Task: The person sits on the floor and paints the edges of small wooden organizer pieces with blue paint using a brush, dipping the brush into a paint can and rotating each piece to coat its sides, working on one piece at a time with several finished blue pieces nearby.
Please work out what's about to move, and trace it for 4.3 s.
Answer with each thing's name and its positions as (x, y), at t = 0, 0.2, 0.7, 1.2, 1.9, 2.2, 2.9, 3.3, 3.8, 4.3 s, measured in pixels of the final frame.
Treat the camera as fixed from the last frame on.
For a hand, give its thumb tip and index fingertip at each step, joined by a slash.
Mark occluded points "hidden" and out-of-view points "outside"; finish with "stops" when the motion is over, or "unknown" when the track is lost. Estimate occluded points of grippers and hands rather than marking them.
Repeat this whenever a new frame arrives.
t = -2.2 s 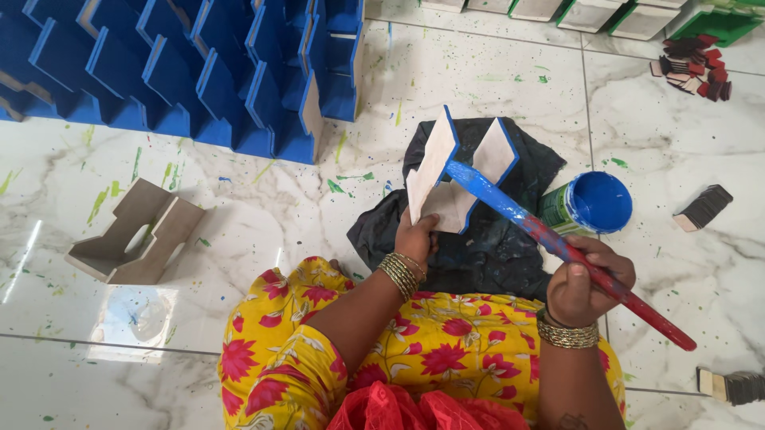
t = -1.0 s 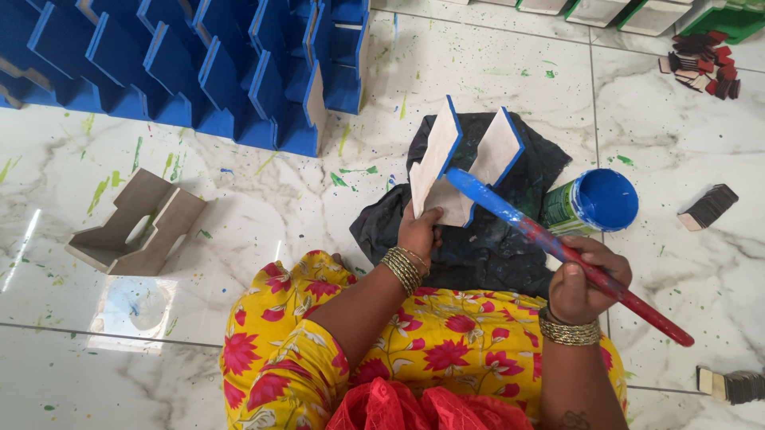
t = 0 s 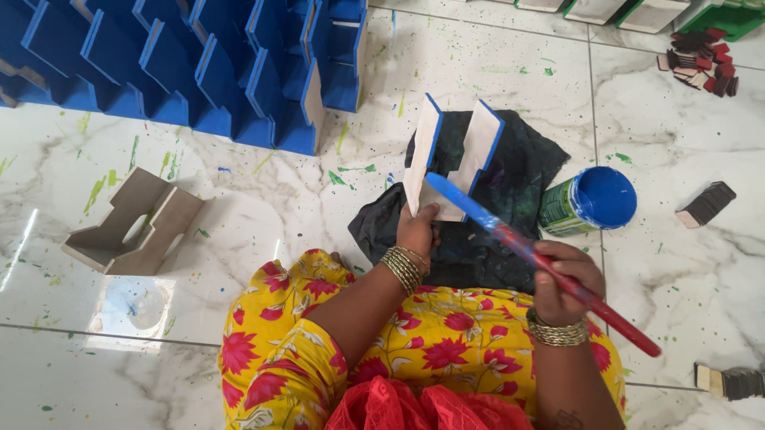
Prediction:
long red and blue paintbrush: (538, 259) (522, 255) (519, 249) (508, 260) (496, 265) (495, 260) (489, 263) (494, 257) (497, 255) (502, 260)
right hand: (541, 271)/(560, 264) (518, 264)/(536, 258) (514, 257)/(531, 253) (503, 267)/(520, 264) (494, 275)/(504, 278) (492, 270)/(502, 271) (486, 269)/(499, 267) (488, 264)/(505, 257) (490, 260)/(506, 253) (494, 261)/(511, 255)

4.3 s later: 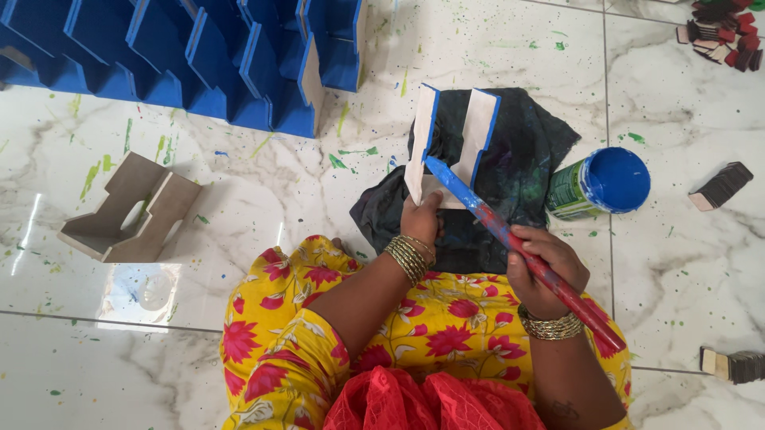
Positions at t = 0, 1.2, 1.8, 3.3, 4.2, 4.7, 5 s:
long red and blue paintbrush: (519, 248) (513, 250) (520, 256) (520, 255) (533, 248) (546, 239) (548, 236)
right hand: (510, 249)/(528, 243) (505, 253)/(523, 247) (509, 254)/(525, 247) (508, 252)/(524, 246) (518, 243)/(531, 237) (530, 235)/(543, 228) (532, 232)/(546, 226)

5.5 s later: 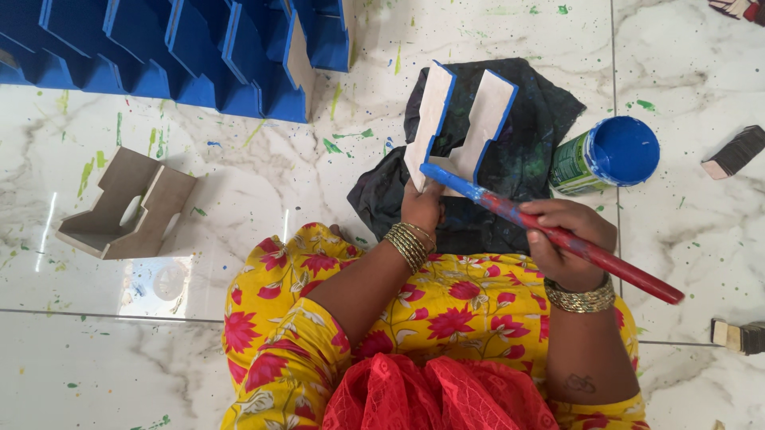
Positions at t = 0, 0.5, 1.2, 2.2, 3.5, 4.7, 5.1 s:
pale wooden organizer with blue edges: (458, 133) (455, 132) (456, 135) (456, 137) (439, 122) (457, 138) (476, 143)
long red and blue paintbrush: (549, 231) (551, 223) (541, 232) (549, 213) (714, 268) (729, 193) (728, 194)
left hand: (439, 179)/(438, 175) (438, 178)/(435, 175) (441, 180)/(438, 178) (440, 181)/(435, 176) (430, 162)/(429, 170) (446, 170)/(427, 167) (460, 172)/(410, 164)
right hand: (530, 226)/(542, 219) (533, 217)/(549, 211) (524, 229)/(544, 223) (541, 234)/(563, 229) outside (725, 168)/(743, 164) (725, 170)/(741, 169)

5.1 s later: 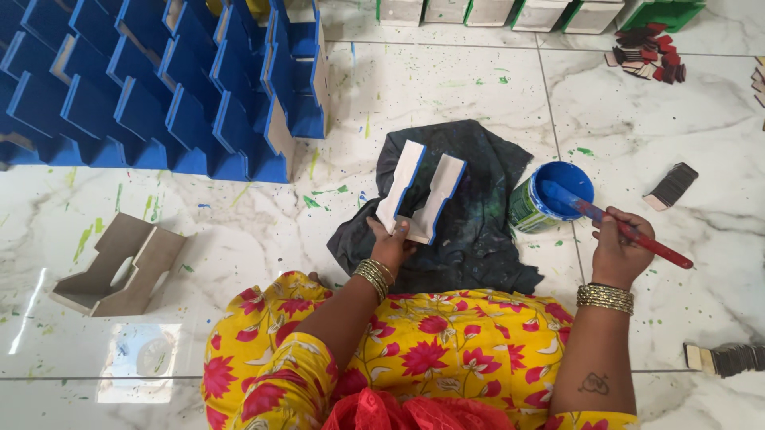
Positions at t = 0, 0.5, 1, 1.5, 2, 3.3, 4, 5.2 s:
pale wooden organizer with blue edges: (421, 193) (422, 192) (426, 193) (451, 207) (414, 199) (377, 182) (389, 169) (377, 139)
long red and blue paintbrush: (614, 223) (614, 224) (617, 227) (616, 231) (621, 235) (647, 232) (670, 213) (460, 282)
left hand: (407, 219)/(368, 215) (413, 217)/(382, 208) (427, 221)/(383, 196) (434, 257)/(409, 195) (420, 241)/(400, 200) (389, 235)/(374, 212) (397, 220)/(377, 192) (375, 197)/(354, 167)
right hand: (608, 204)/(619, 202) (607, 206)/(618, 204) (608, 208)/(619, 205) (611, 212)/(622, 211) (615, 217)/(628, 216) (639, 222)/(679, 213) (719, 250)/(723, 244) (482, 323)/(496, 318)

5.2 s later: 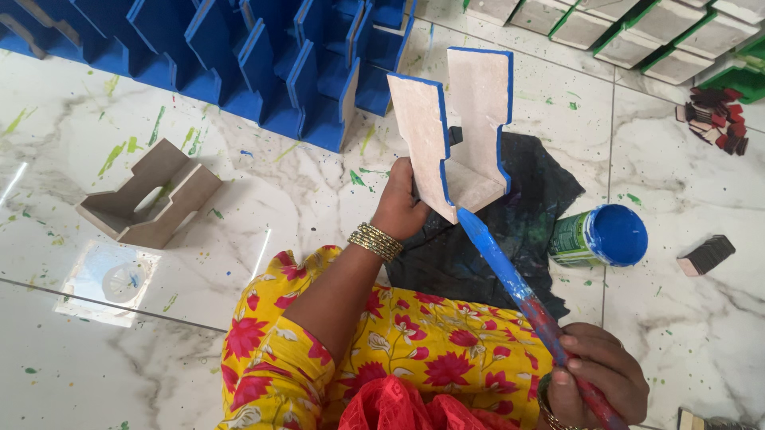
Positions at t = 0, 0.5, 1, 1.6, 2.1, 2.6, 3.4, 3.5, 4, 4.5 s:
pale wooden organizer with blue edges: (454, 136) (458, 139) (459, 140) (455, 138) (450, 136) (464, 142) (501, 173) (503, 174) (506, 180) (509, 183)
long red and blue paintbrush: (535, 313) (536, 313) (538, 316) (537, 328) (542, 329) (556, 331) (563, 340) (560, 340) (567, 345) (572, 349)
left hand: (436, 196)/(423, 161) (438, 197)/(426, 165) (438, 200)/(426, 166) (435, 199)/(424, 165) (436, 198)/(423, 162) (434, 199)/(425, 167) (431, 209)/(445, 183) (431, 209)/(444, 183) (433, 212)/(445, 185) (434, 212)/(449, 188)
right hand: (556, 361)/(572, 360) (555, 358)/(572, 355) (554, 353)/(571, 352) (554, 365)/(570, 360) (558, 367)/(573, 361) (578, 375)/(596, 373) (578, 367)/(592, 363) (575, 366)/(590, 359) (577, 366)/(593, 361) (587, 374)/(606, 370)

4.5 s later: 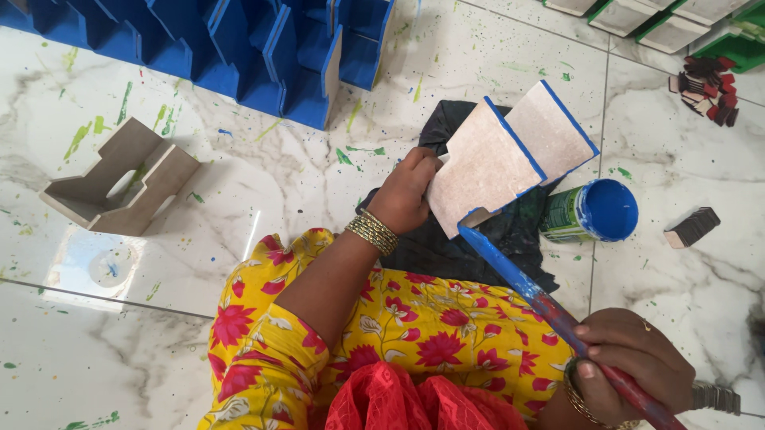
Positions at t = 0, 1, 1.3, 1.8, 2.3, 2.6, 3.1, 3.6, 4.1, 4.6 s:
pale wooden organizer with blue edges: (504, 159) (490, 145) (477, 136) (469, 134) (462, 129) (462, 130) (444, 120) stops
long red and blue paintbrush: (567, 326) (563, 325) (556, 326) (551, 324) (558, 329) (561, 322) (549, 307) (551, 300) (541, 299) (530, 309)
left hand: (427, 191)/(442, 165) (427, 190)/(435, 158) (428, 185)/(430, 153) (431, 189)/(425, 154) (429, 185)/(423, 153) (430, 187)/(424, 152) (428, 182)/(417, 151) stops
right hand: (581, 350)/(599, 346) (584, 356)/(601, 352) (570, 353)/(583, 347) (560, 347)/(573, 342) (564, 346)/(576, 340) (566, 338)/(579, 334) (547, 323)/(558, 322) (544, 309)/(554, 310) (532, 306)/(540, 307) (524, 321)/(532, 323)

